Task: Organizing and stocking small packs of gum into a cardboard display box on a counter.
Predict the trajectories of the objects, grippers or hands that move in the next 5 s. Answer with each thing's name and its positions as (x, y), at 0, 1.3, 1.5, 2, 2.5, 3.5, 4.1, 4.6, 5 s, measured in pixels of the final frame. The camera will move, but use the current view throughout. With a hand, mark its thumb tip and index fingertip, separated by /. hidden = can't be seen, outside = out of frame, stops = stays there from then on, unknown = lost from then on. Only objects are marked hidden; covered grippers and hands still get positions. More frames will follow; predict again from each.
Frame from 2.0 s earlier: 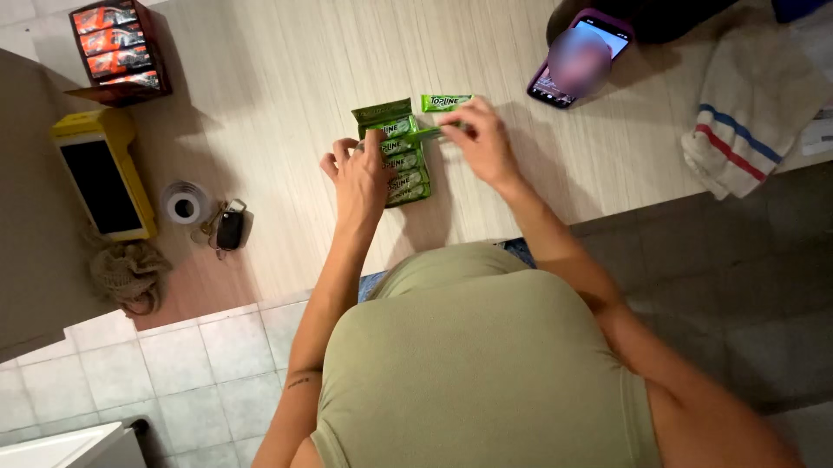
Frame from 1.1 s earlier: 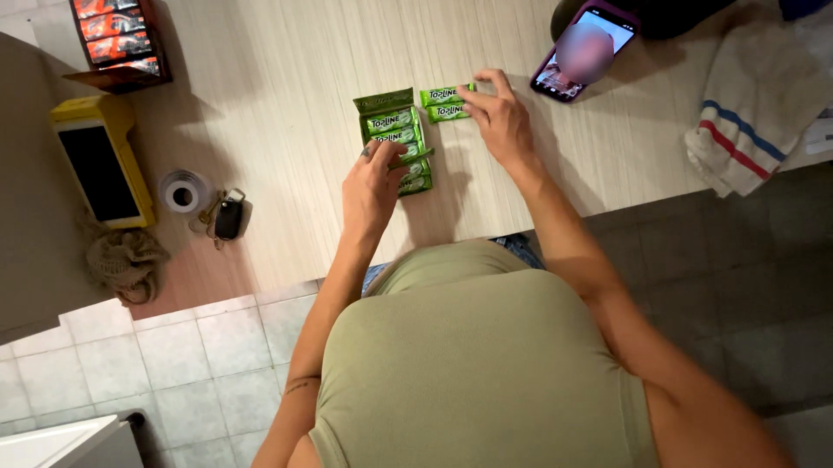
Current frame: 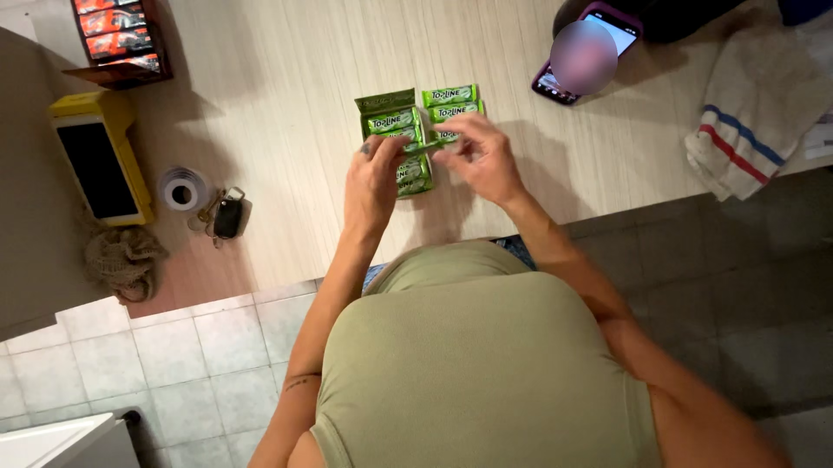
green Topline gum pack: (420, 149) (464, 151) stops
green Topline gum pack: hidden (404, 156) (403, 154) (454, 93) (449, 100) (454, 101) (454, 101) hidden hidden
green Topline gum pack: hidden hidden hidden hidden hidden (396, 136) (418, 145) (456, 102) (454, 107)
left hand: (405, 154)/(410, 142) (403, 194)/(393, 160) (393, 181)/(396, 158) (371, 156)/(393, 120) (375, 140)/(396, 119) (383, 142)/(394, 132) (415, 155)/(416, 140) (392, 172)/(403, 151) (379, 169)/(402, 147)
right hand: (431, 154)/(434, 127) (429, 169)/(416, 147) (424, 166)/(413, 146) (476, 86)/(472, 83) (463, 97)/(461, 91) (480, 115)/(484, 103) (431, 149)/(420, 142) (476, 95)/(475, 96) (462, 103)/(464, 98)

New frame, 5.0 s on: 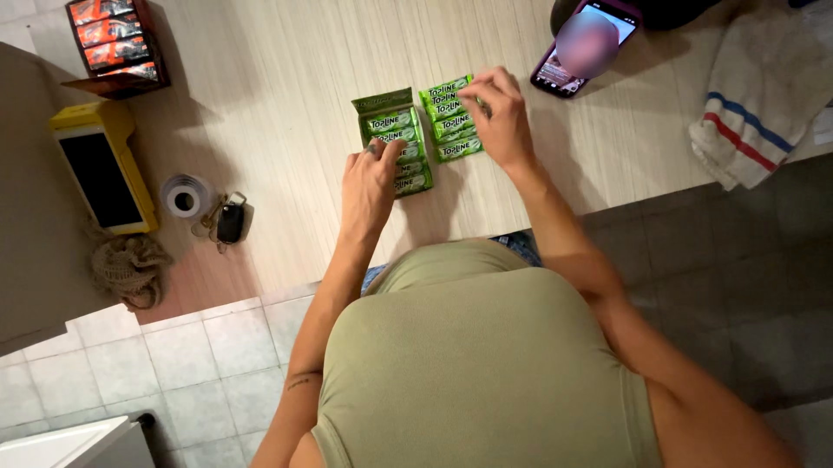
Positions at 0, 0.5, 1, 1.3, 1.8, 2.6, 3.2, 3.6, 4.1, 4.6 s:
green Topline gum pack: (401, 151) (456, 138) (465, 138) (465, 138) (465, 138) (465, 138) hidden hidden hidden hidden
green Topline gum pack: hidden hidden (402, 166) (403, 166) (430, 155) (453, 110) (455, 109) (455, 109) (455, 109) hidden
green Topline gum pack: hidden hidden hidden hidden hidden (392, 120) (422, 136) (466, 127) stops
green Topline gum pack: hidden hidden hidden hidden hidden hidden hidden (398, 152) (405, 148) (457, 105)
left hand: (378, 169)/(400, 146) (401, 174)/(405, 153) (403, 192)/(405, 168) (400, 181)/(406, 163) (420, 169)/(424, 153) (379, 137)/(389, 123) (419, 151)/(419, 129) (396, 174)/(400, 151) (404, 153)/(409, 139) (401, 186)/(404, 156)
right hand: (459, 100)/(461, 94) (469, 137)/(472, 125) (545, 105)/(549, 86) (548, 99)/(571, 67) (442, 160)/(435, 149) (469, 105)/(472, 98) (433, 142)/(426, 130) (483, 127)/(487, 114) (466, 129)/(472, 116) (474, 98)/(476, 89)

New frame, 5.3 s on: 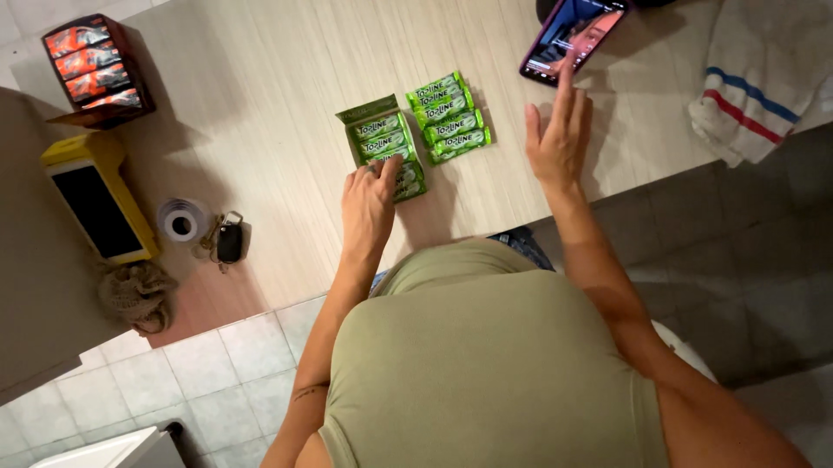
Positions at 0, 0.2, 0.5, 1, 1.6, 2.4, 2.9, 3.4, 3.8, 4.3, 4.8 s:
green Topline gum pack: (393, 172) (393, 170) (395, 171) (433, 157) (444, 107) (445, 107) (445, 107) (445, 107) (445, 107) (445, 107) hidden
green Topline gum pack: hidden hidden hidden hidden (390, 159) (390, 157) (451, 124) stops
green Topline gum pack: hidden hidden hidden hidden hidden hidden hidden (385, 141) (385, 142) (390, 154) (423, 138)
left hand: (377, 185)/(396, 160) (377, 181)/(396, 154) (382, 182)/(398, 158) (421, 171)/(426, 150) (392, 193)/(396, 166) (391, 168)/(390, 147) (366, 174)/(383, 143) (367, 170)/(380, 157) (361, 167)/(377, 151) (394, 160)/(388, 160) (407, 150)/(399, 146)
right hand: (529, 102)/(568, 68) (525, 99)/(563, 64) (521, 103)/(544, 66) (436, 162)/(437, 134) (464, 95)/(467, 83) (464, 127)/(471, 103) (475, 110)/(484, 103) (502, 100)/(567, 64) (496, 114)/(530, 70) (456, 145)/(458, 112) (451, 117)/(443, 118)

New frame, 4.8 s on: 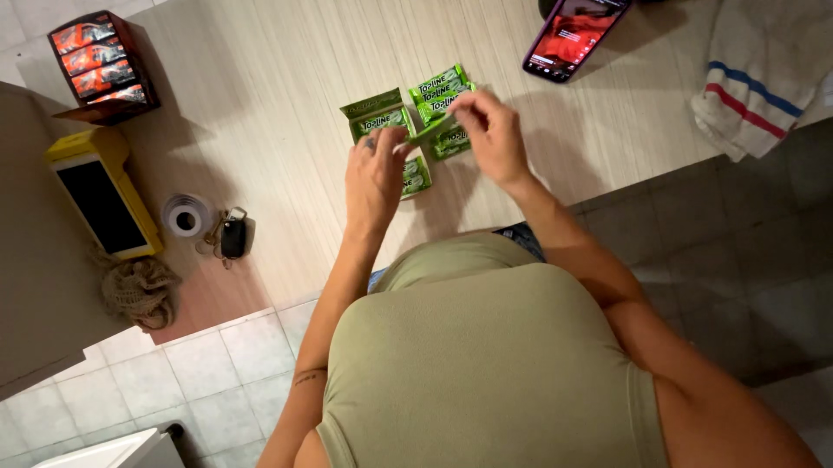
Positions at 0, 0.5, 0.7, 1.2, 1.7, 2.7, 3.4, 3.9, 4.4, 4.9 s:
green Topline gum pack: (428, 131) (448, 83) (445, 86) (441, 86) hidden hidden hidden hidden hidden hidden
green Topline gum pack: hidden (390, 136) (391, 137) (393, 145) (446, 99) (450, 107) stops
green Topline gum pack: hidden (386, 121) (386, 121) (386, 121) (390, 124) (413, 142) (454, 87) stops
green Topline gum pack: hidden (399, 169) (399, 169) (399, 169) (399, 169) hidden (400, 164) (401, 163) (430, 156) (437, 158)
left hand: (413, 143)/(404, 139) (367, 151)/(379, 125) (369, 151)/(381, 131) (377, 153)/(386, 142) (392, 138)/(389, 119) (410, 156)/(403, 143) (376, 174)/(392, 165) (392, 167)/(395, 169) (418, 167)/(428, 149) (421, 172)/(417, 156)
right hand: (456, 110)/(448, 112) (474, 64)/(465, 64) (471, 71)/(465, 71) (459, 75)/(455, 75) (458, 97)/(453, 87) (430, 136)/(423, 127) (482, 83)/(481, 64) (509, 95)/(555, 59) (456, 158)/(458, 122) (457, 151)/(453, 142)

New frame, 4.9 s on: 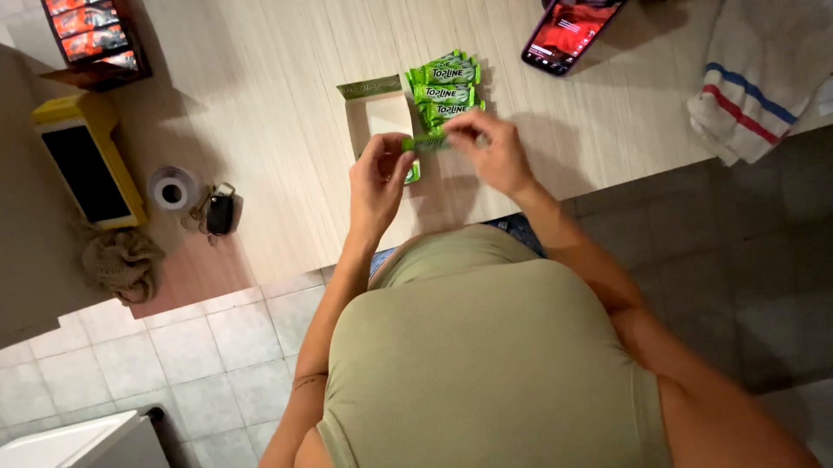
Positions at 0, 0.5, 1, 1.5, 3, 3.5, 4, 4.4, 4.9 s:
green cardboard gum display box: (380, 133) (380, 133) (380, 133) (380, 133) (371, 135) (384, 126) (384, 125) (377, 124) (366, 108)
green Topline gum pack: (427, 142) (440, 83) (440, 83) (440, 83) hidden hidden hidden hidden hidden
green Topline gum pack: hidden (394, 166) (393, 149) (417, 149) (446, 114) hidden hidden hidden hidden
left hand: (410, 155)/(407, 138) (369, 171)/(384, 156) (386, 161)/(387, 149) (421, 159)/(411, 141) (397, 189)/(384, 166) (394, 184)/(395, 181) (392, 179)/(397, 166) (378, 180)/(392, 168) (370, 167)/(377, 154)
right hand: (448, 136)/(444, 125) (512, 70)/(514, 46) (534, 76)/(556, 40) (428, 145)/(425, 128) (406, 156)/(402, 153) (440, 135)/(430, 124) (551, 85)/(563, 49) (539, 97)/(544, 68) (447, 68)/(449, 49)

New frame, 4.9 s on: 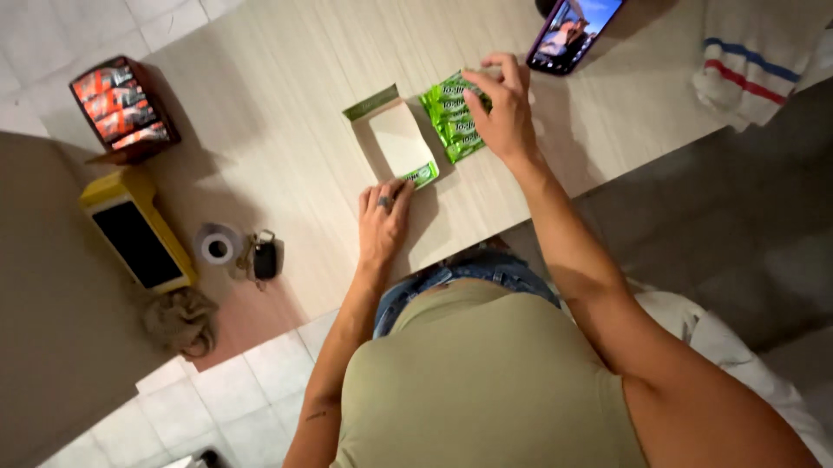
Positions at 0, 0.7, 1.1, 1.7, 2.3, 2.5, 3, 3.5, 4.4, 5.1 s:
green Topline gum pack: hidden (459, 92) (402, 145) (408, 165) stops
right hand: (463, 90)/(463, 72) (462, 93)/(461, 85) (410, 147)/(411, 143) (404, 163)/(410, 163) (450, 130)/(452, 124) (465, 127)/(467, 105) (465, 112)/(461, 94) (462, 113)/(461, 100) (388, 150)/(387, 149) (463, 100)/(453, 80)

